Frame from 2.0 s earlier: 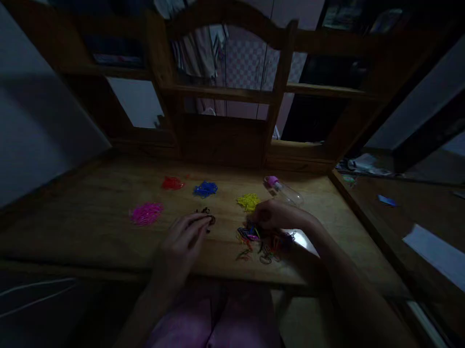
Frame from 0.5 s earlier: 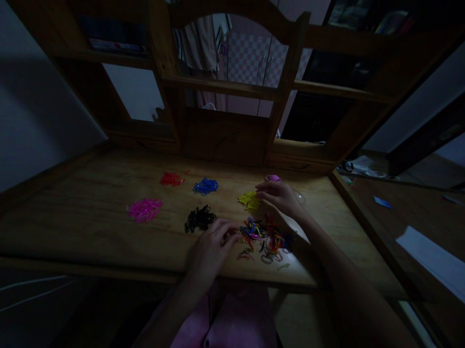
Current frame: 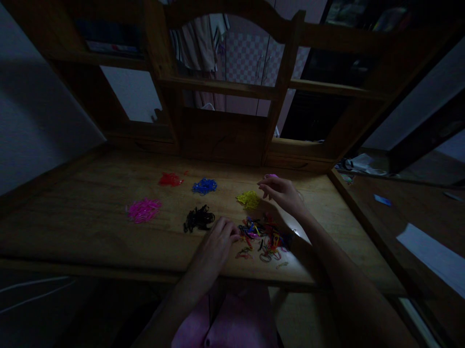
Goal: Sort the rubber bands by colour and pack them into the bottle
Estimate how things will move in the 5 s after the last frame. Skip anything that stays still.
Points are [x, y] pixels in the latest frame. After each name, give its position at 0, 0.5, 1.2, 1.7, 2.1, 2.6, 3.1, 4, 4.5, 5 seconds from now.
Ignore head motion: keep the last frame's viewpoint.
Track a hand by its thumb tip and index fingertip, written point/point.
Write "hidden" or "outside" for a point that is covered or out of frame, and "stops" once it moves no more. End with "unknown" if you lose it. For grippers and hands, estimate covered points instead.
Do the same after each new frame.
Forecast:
yellow rubber band: hidden hidden hidden hidden [257, 223] [248, 216] [244, 197] hidden hidden hidden
left hand: [237, 232]/[240, 239] [235, 209]/[236, 211] [243, 217]/[252, 214] [255, 229]/[257, 224] [258, 227]/[256, 228] [248, 217]/[245, 218] [245, 196]/[242, 190] [270, 215]/[272, 215] [269, 228]/[270, 228] [266, 224]/[264, 224]
right hand: [262, 186]/[259, 186] [259, 196]/[257, 197] [263, 230]/[257, 228] [270, 226]/[268, 223] [269, 210]/[269, 208] [269, 221]/[265, 214] [270, 220]/[266, 218] [281, 227]/[278, 226] [281, 223]/[280, 223] [280, 217]/[279, 217]

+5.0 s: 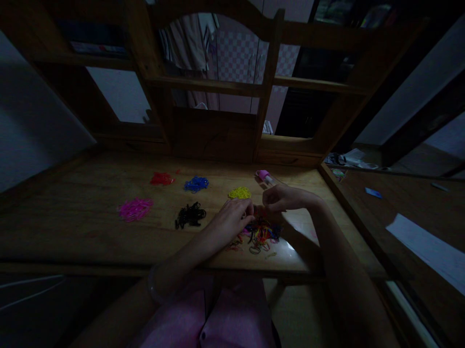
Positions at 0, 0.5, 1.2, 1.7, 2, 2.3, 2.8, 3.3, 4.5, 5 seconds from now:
yellow rubber band: hidden [258, 209] [249, 209] [242, 193] hidden hidden hidden hidden hidden hidden
left hand: [255, 217]/[253, 217] [255, 210]/[259, 214] [246, 204]/[248, 208] [243, 197]/[245, 191] [267, 226]/[270, 228] [268, 230]/[272, 231] [268, 226]/[265, 227] [262, 227]/[267, 220] [251, 224]/[256, 216] [247, 220]/[248, 217]
right hand: [268, 210]/[268, 210] [264, 207]/[262, 206] [261, 188]/[260, 188] [256, 183]/[253, 182] [259, 178]/[257, 178] [262, 176]/[259, 176] [262, 177]/[259, 176] [262, 177]/[259, 176] [267, 219]/[261, 219] [265, 229]/[257, 226]

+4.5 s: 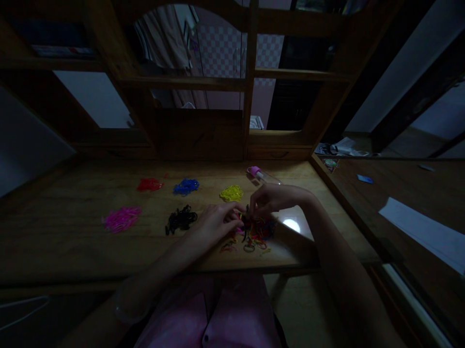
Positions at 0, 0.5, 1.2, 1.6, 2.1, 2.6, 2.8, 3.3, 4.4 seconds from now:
left hand: [243, 223]/[248, 214] [239, 220]/[239, 216] [235, 221]/[246, 216] [227, 225]/[248, 216] [234, 227]/[239, 224] [234, 228]/[242, 229] [230, 212]/[231, 208] [234, 190]/[235, 189] [259, 227]/[260, 231]
right hand: [258, 216]/[253, 217] [258, 227]/[250, 224] [259, 224]/[252, 224] [260, 225]/[253, 224] [259, 225]/[255, 223] [248, 206]/[242, 208] [241, 193]/[238, 192] [251, 172]/[249, 175] [253, 171]/[253, 176]

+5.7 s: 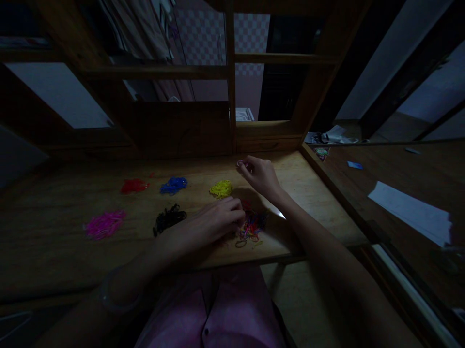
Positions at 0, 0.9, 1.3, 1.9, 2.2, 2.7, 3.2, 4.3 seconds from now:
left hand: [240, 226]/[241, 231] [256, 243]/[262, 244] [254, 238]/[256, 245] [217, 194]/[222, 188] [208, 205]/[216, 199] [208, 223]/[215, 217] [226, 217]/[230, 205] [221, 219]/[231, 206]
right hand: [242, 164]/[241, 168] [243, 163]/[242, 169] [243, 163]/[242, 168] [233, 214]/[234, 213] [225, 236]/[214, 231] [230, 235]/[226, 234] [233, 185]/[239, 184] [239, 206]/[234, 211]

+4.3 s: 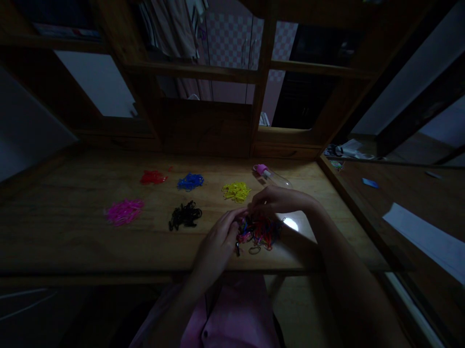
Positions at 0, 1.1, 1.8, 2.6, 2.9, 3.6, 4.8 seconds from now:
pink rubber band: hidden [244, 231] [235, 215] [234, 216] [236, 216] [227, 220] hidden
left hand: [238, 222]/[248, 211] [243, 230]/[243, 232] [234, 215]/[236, 215] [232, 214]/[234, 220] [235, 215]/[236, 220] [227, 219]/[227, 221] [157, 177]/[149, 179]
right hand: [257, 212]/[250, 215] [254, 192]/[248, 193] [241, 217]/[238, 215] [246, 218]/[239, 212] [244, 221]/[235, 215] [244, 215]/[239, 213] [241, 215]/[238, 211]

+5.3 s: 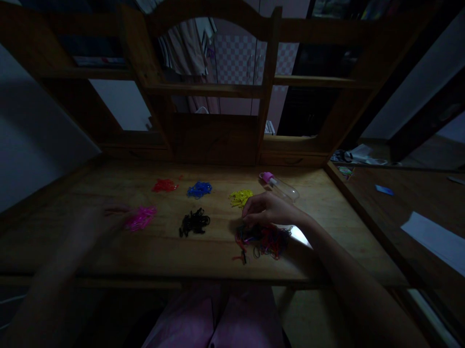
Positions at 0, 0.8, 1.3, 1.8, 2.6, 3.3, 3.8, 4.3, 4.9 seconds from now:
red rubber band: [243, 218] [225, 223] [169, 175] hidden hidden hidden hidden hidden hidden
right hand: [247, 221]/[245, 219] [229, 226]/[227, 220] [245, 195]/[244, 199] [258, 181]/[257, 184] [265, 177]/[262, 180] [264, 178]/[262, 181] [264, 178]/[262, 181] [265, 177]/[262, 181] [261, 185]/[256, 191]

